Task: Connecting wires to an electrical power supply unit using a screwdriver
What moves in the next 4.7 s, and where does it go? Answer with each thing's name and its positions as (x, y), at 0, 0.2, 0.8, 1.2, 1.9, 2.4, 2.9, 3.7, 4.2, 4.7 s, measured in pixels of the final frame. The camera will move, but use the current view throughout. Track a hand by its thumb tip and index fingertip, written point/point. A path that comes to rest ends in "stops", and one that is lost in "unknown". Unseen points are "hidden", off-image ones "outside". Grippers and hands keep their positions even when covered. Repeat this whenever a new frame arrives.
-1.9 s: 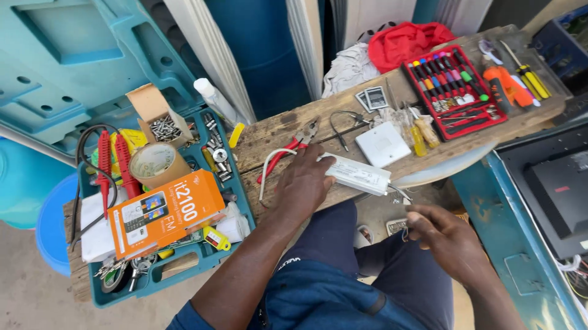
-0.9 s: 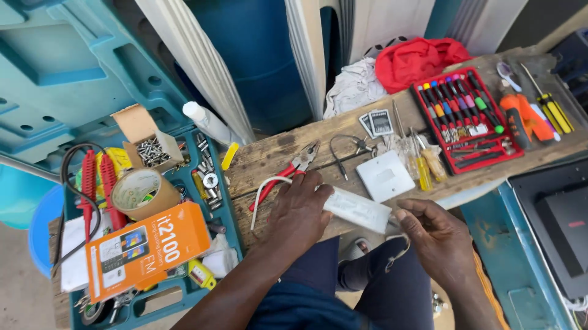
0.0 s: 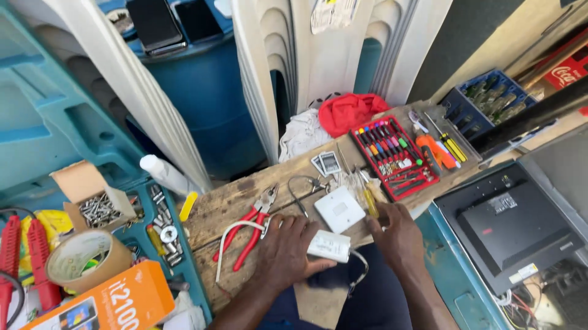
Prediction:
white power supply unit with wires: (310, 239) (308, 242) (310, 239) (304, 234) (292, 239) (283, 244) (282, 241) (289, 238) stops
yellow-handled screwdriver: (368, 197) (368, 198) (404, 218) (428, 242) (363, 245) (358, 262) (360, 261) (371, 279) (371, 279) (366, 272)
left hand: (335, 264)/(316, 224) (335, 266)/(314, 227) (337, 264)/(315, 225) (324, 259)/(302, 216) (329, 272)/(315, 214) (332, 272)/(313, 227) (335, 261)/(313, 226) (334, 264)/(328, 229) (328, 274)/(326, 235) (332, 274)/(325, 240)
right hand: (370, 219)/(377, 205) (368, 220)/(377, 206) (418, 222)/(420, 215) (452, 244)/(463, 227) (370, 248)/(394, 215) (363, 265)/(399, 231) (369, 263)/(399, 238) (379, 276)/(396, 302) (370, 268)/(359, 287) (367, 268)/(361, 286)

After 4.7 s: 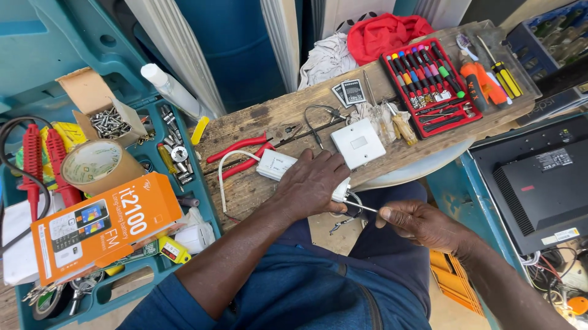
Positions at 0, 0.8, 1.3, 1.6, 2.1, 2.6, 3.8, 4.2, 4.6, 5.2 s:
white power supply unit with wires: (304, 175) (303, 175) (297, 172) (296, 172) stops
yellow-handled screwdriver: (384, 214) (387, 212) (381, 206) (379, 209) (379, 209) (379, 209) (381, 206) (381, 208) (384, 201) (378, 207)
left hand: (346, 213)/(342, 177) (347, 215)/(342, 177) (342, 215)/(334, 176) (341, 211)/(335, 174) (341, 214)/(336, 174) (342, 215)/(337, 174) (342, 214)/(338, 173) (340, 216)/(338, 173) (347, 205)/(347, 164) (342, 199)/(342, 191)
right hand: (385, 210)/(377, 228) (397, 206)/(379, 203) (372, 213)/(369, 200) (402, 193)/(376, 198) (392, 206)/(386, 199) (389, 215)/(394, 202) (392, 209)/(391, 190) (388, 210)/(386, 201) (404, 189)/(390, 196) (391, 204)/(388, 200)

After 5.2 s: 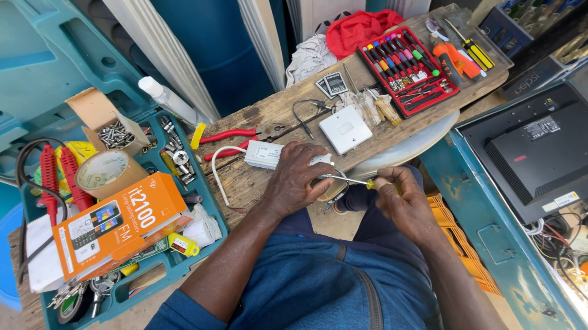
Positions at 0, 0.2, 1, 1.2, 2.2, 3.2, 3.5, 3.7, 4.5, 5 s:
yellow-handled screwdriver: (369, 184) (369, 184) (362, 168) (362, 161) (364, 171) (385, 174) (385, 179) (387, 176) (383, 179) (381, 174)
left hand: (333, 180)/(332, 171) (332, 179)/(334, 172) (325, 171)/(323, 164) (323, 172)/(322, 165) (324, 175)/(318, 171) (312, 112)/(313, 109) (312, 113)/(314, 106) (300, 105)/(310, 98) (304, 109)/(310, 107) (331, 138)/(323, 121)
right hand: (380, 179)/(378, 177) (380, 183)/(377, 172) (371, 170)/(380, 154) (379, 150)/(378, 153) (374, 177)/(372, 168) (395, 184)/(397, 172) (394, 190)/(396, 177) (396, 188)/(398, 174) (392, 189)/(390, 178) (397, 176)/(389, 172)

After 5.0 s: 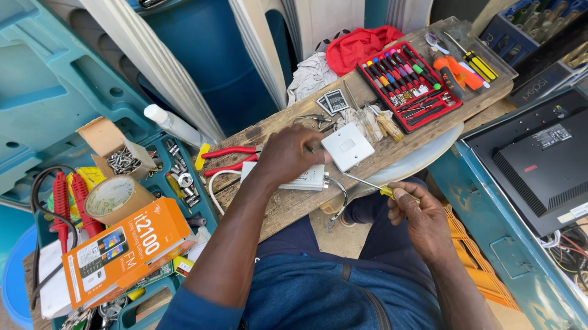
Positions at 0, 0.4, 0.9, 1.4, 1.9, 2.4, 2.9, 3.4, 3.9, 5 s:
yellow-handled screwdriver: (383, 190) (371, 195) (365, 208) (362, 210) (366, 199) (365, 197) (366, 196) stops
left hand: (331, 156)/(323, 139) (326, 216)/(325, 182) (326, 216)/(329, 184) (330, 213)/(331, 183) (330, 214)/(332, 184) (329, 214)/(332, 183) (330, 211)/(333, 182) (328, 218)/(330, 186) (327, 215)/(330, 184) (327, 183)/(331, 186)
right hand: (399, 192)/(391, 187) (379, 198)/(378, 191) (371, 208)/(365, 202) (369, 211)/(363, 205) (374, 199)/(369, 194) (373, 198)/(366, 192) (382, 185)/(373, 208) (368, 197)/(358, 179) (364, 192)/(358, 187) (378, 194)/(375, 191)

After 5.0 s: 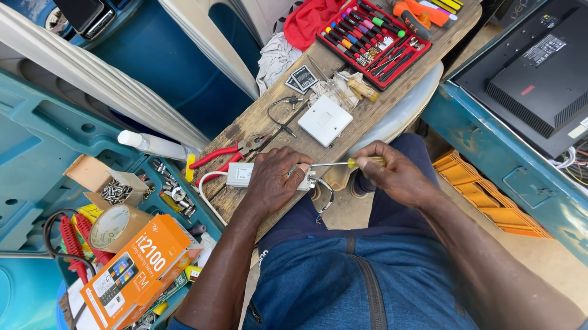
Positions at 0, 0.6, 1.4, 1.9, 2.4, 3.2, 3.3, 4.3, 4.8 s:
yellow-handled screwdriver: (350, 163) (351, 160) (350, 160) (350, 160) (364, 155) (360, 168) (360, 168) (352, 169) (350, 169)
left hand: (305, 164)/(311, 165) (310, 162)/(315, 161) (303, 162)/(314, 160) (310, 167)/(315, 161) (303, 151)/(307, 147) (278, 113)/(281, 102) (278, 112)/(281, 99) (316, 195)/(310, 164) (316, 195)/(311, 165)
right hand: (360, 162)/(358, 160) (356, 162)/(358, 147) (362, 162)/(358, 148) (358, 168)/(361, 143) (369, 162)/(374, 143) (366, 172)/(371, 166) (367, 172)/(371, 165) (359, 174)/(356, 164) (358, 173)/(354, 165)

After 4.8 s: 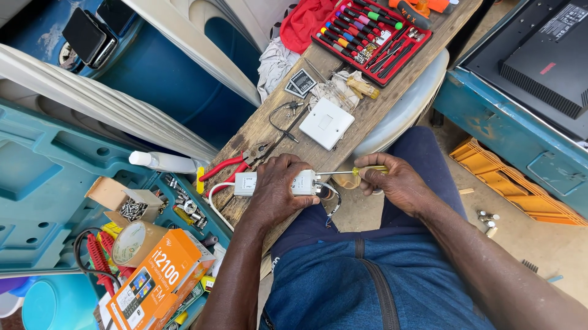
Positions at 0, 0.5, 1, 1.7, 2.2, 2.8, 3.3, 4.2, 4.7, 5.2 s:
left hand: (319, 201)/(312, 171) (321, 197)/(312, 171) (319, 203)/(311, 172) (320, 200)/(312, 171) (319, 200)/(312, 171) (320, 200)/(312, 171) (319, 202)/(312, 173) (324, 198)/(312, 168) (311, 168)/(314, 172) (318, 166)/(312, 169)
right hand: (362, 175)/(357, 166) (347, 168)/(355, 184) (349, 180)/(348, 165) (350, 176)/(356, 162) (358, 163)/(362, 158) (371, 148)/(363, 159) (362, 162)/(359, 153) (364, 172)/(361, 156) (364, 175)/(359, 164) (372, 160)/(366, 150)

